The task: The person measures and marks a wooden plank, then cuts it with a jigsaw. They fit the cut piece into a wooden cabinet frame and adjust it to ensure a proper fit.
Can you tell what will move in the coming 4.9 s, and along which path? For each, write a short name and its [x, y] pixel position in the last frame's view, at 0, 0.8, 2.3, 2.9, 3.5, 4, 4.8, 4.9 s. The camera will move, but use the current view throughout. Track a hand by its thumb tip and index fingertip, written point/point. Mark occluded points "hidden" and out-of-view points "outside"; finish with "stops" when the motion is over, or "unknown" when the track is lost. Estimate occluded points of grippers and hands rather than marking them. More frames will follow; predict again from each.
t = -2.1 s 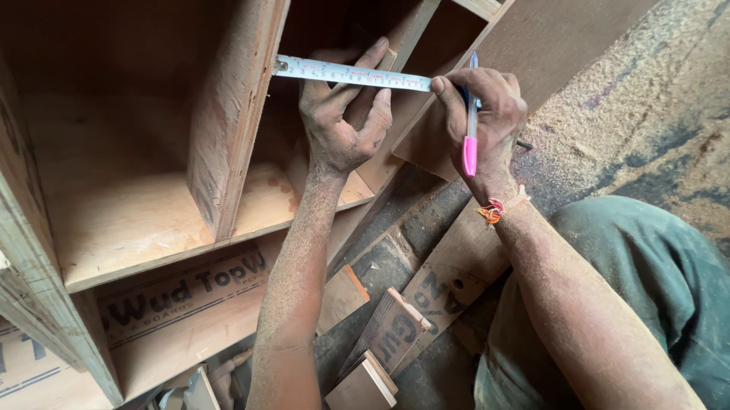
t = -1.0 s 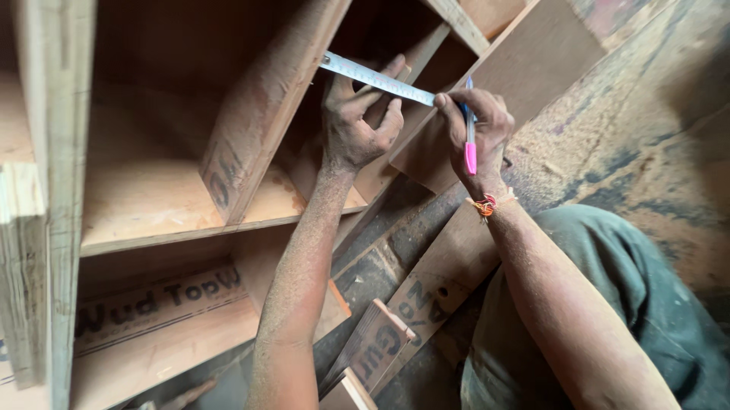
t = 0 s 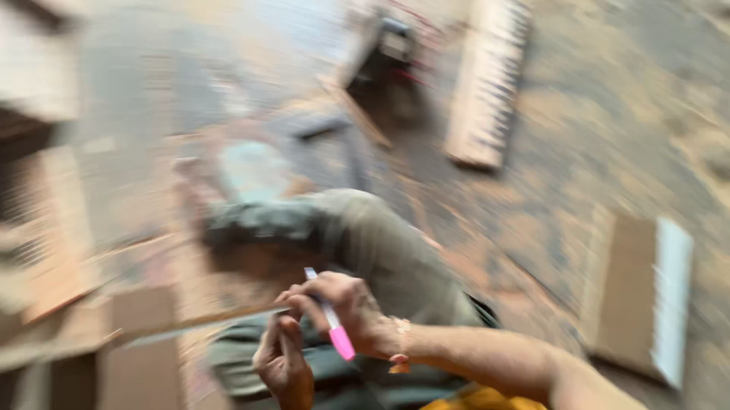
blue tape measure: [260, 310] [336, 348] [313, 366] [338, 281] [350, 296] [345, 298] stops
pen with pink cap: [331, 315] [630, 238] hidden [535, 272] [422, 259] [413, 268] [405, 256] [410, 261]
brown plank with white edge strip: [636, 294] [617, 290] [395, 288] [411, 310] [405, 308] [389, 302] [413, 295] [407, 293]
left hand: [276, 314]/[286, 299] [313, 319]/[324, 319] [304, 322]/[313, 331] [328, 298]/[331, 301] [333, 330]/[336, 319] [334, 339]/[339, 317] [342, 317]/[340, 324] [341, 316]/[338, 323]
right hand: [295, 302]/[298, 298] [582, 241]/[662, 229] [470, 224]/[480, 216] [495, 253]/[505, 245] [388, 250]/[395, 239] [392, 259]/[385, 251] [378, 249]/[378, 240] [387, 250]/[374, 248]

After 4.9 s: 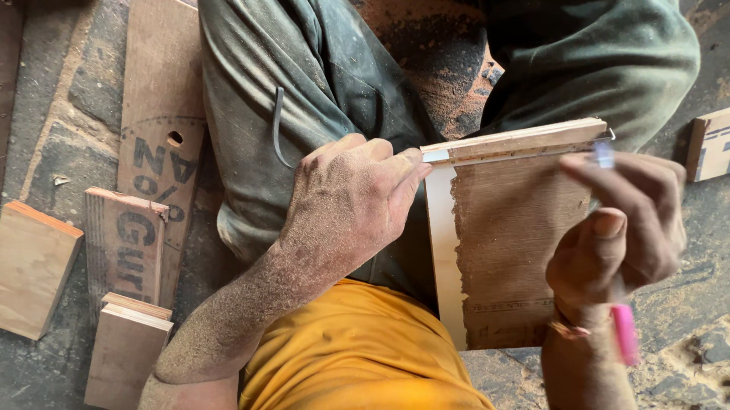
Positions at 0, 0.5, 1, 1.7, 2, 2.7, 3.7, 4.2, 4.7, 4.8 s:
blue tape measure: [456, 154] [452, 149] [451, 145] [446, 142] [447, 141] [446, 141] [648, 119] [480, 254] [457, 258] [452, 257]
pen with pink cap: [616, 262] [611, 241] [597, 237] [588, 233] [589, 232] [588, 228] [597, 308] [554, 312] [556, 335] [547, 337]
brown plank with white edge strip: [510, 239] [510, 239] [510, 239] [510, 239] [510, 239] [510, 239] [575, 181] [555, 159] [539, 182] [534, 187]
left hand: [428, 172]/[410, 169] [424, 169]/[414, 161] [426, 165]/[415, 156] [417, 164]/[412, 150] [416, 164]/[412, 150] [413, 163]/[407, 151] [575, 128]/[533, 130] [448, 246]/[428, 241] [435, 252]/[416, 248] [431, 255]/[418, 248]
right hand: [617, 210]/[583, 158] [549, 173]/[559, 160] [512, 167]/[518, 164] [498, 164]/[504, 155] [497, 167]/[504, 157] [497, 167]/[502, 158] [596, 249]/[564, 245] [526, 273]/[567, 245] [530, 290]/[557, 275] [529, 287]/[543, 283]

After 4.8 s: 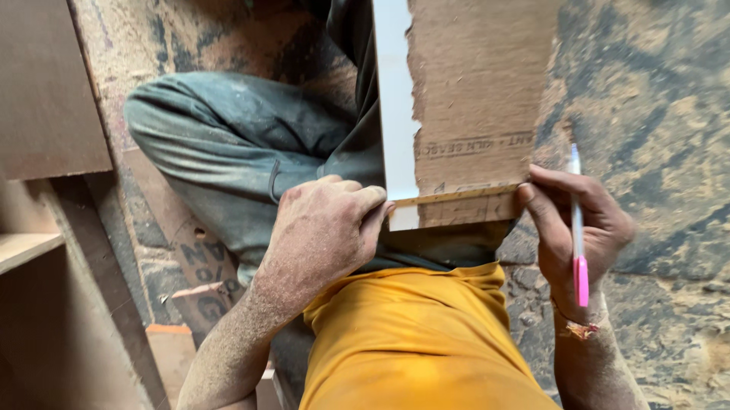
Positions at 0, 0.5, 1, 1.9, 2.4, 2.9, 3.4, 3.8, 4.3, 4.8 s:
blue tape measure: [420, 200] [412, 200] [407, 198] [407, 197] [406, 195] [406, 195] [408, 191] [424, 210] hidden hidden
pen with pink cap: [578, 225] [538, 280] [515, 262] [511, 261] [513, 257] [514, 253] [541, 256] [584, 246] [546, 268] hidden
brown plank with white edge strip: [465, 91] [459, 121] [459, 121] [459, 121] [459, 121] [459, 121] [459, 121] [463, 86] [443, 92] [519, 336]
left hand: [385, 209]/[375, 210] [383, 212]/[380, 204] [381, 210]/[377, 203] [379, 212]/[377, 200] [381, 208]/[376, 199] [379, 206]/[377, 197] [378, 205]/[376, 195] [393, 216]/[383, 212] [165, 215]/[131, 217] [272, 270]/[165, 233]
right hand: [530, 186]/[542, 174] [505, 228]/[491, 212] [454, 211]/[456, 205] [451, 212]/[453, 205] [452, 208]/[454, 201] [453, 205]/[453, 199] [472, 210]/[474, 209] [546, 181]/[533, 164] [480, 215]/[501, 187] [655, 409]/outside

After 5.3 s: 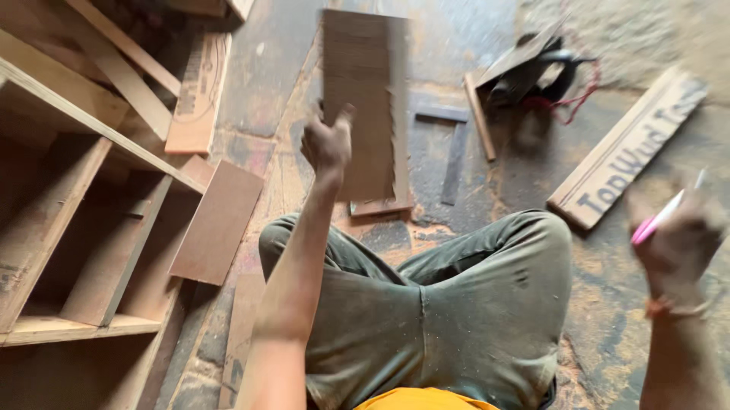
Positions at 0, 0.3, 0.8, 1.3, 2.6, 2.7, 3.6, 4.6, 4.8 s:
pen with pink cap: [667, 211] [595, 315] [572, 253] [572, 253] [572, 253] [572, 253] [572, 253] hidden hidden
brown plank with white edge strip: [365, 108] [371, 143] [319, 94] [351, 122] [379, 140] [382, 140] [401, 136] stops
long plank printed TopWud: [627, 148] [627, 148] [627, 148] [627, 148] [591, 167] [593, 164] [442, 95] [383, 116] [383, 117]
small brown wooden block: [390, 160] [390, 160] [390, 160] [423, 182] [464, 172] stops
left hand: [349, 109]/[333, 111] [352, 132]/[345, 133] [301, 98]/[296, 99] [332, 119]/[327, 123] [374, 161]/[358, 138] [376, 161]/[359, 139] [377, 150]/[362, 128] [358, 120]/[351, 114] [359, 119]/[352, 114]
right hand: [628, 199]/[663, 181] [595, 317]/[614, 303] [455, 164]/[444, 149] [443, 159]/[448, 160] [555, 177]/[626, 172] [563, 175]/[622, 178] [430, 166]/[459, 148] [398, 184]/[404, 172] [397, 186]/[404, 174]

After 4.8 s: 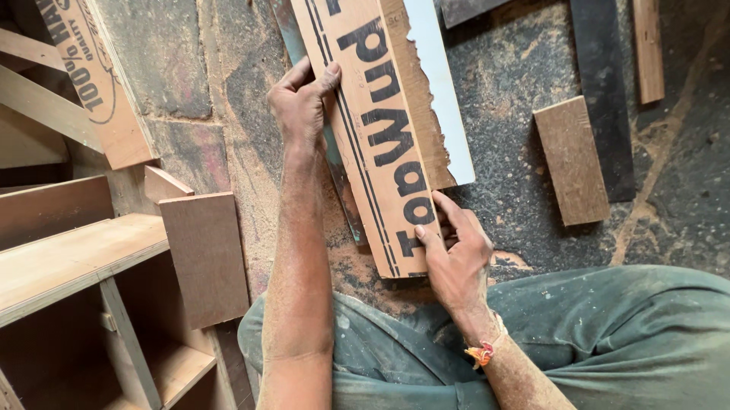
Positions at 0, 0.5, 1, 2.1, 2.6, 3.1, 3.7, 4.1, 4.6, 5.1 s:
long plank printed TopWud: [367, 102] [365, 102] [367, 103] [364, 83] [364, 87] [364, 92] [365, 91] [365, 88] [368, 88] [364, 98]
left hand: [332, 69]/[319, 52] [331, 68]/[317, 54] [334, 70]/[321, 55] [337, 69]/[323, 51] [336, 71]/[325, 56] [336, 68]/[326, 59] [339, 69]/[328, 61] [395, 108]/[329, 8] [407, 134]/[360, 25] [411, 157]/[361, 29]
right hand: [422, 230]/[434, 194] [422, 227]/[435, 191] [423, 228]/[435, 193] [424, 224]/[435, 191] [423, 226]/[433, 191] [423, 225]/[432, 192] [424, 225]/[435, 192] [423, 223]/[433, 191] [436, 220]/[457, 192] outside

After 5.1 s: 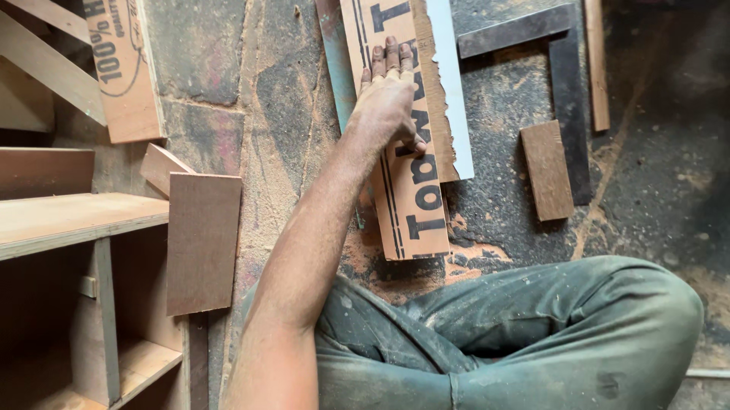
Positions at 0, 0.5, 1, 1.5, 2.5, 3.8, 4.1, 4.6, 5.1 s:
circular power saw with red cord: hidden outside [582, 99] [511, 215] [513, 202] outside outside outside outside
left hand: [423, 153]/[397, 44] [426, 152]/[401, 38] [422, 132]/[405, 37] [428, 140]/[405, 43] [426, 124]/[409, 38] [423, 146]/[394, 48] [423, 140]/[397, 43] [409, 148]/[388, 50] [374, 207]/[352, 157]
right hand: outside/[720, 161] outside outside/[625, 41] [525, 221]/[517, 237] [520, 198]/[509, 215] outside outside outside [679, 399]/[722, 407]

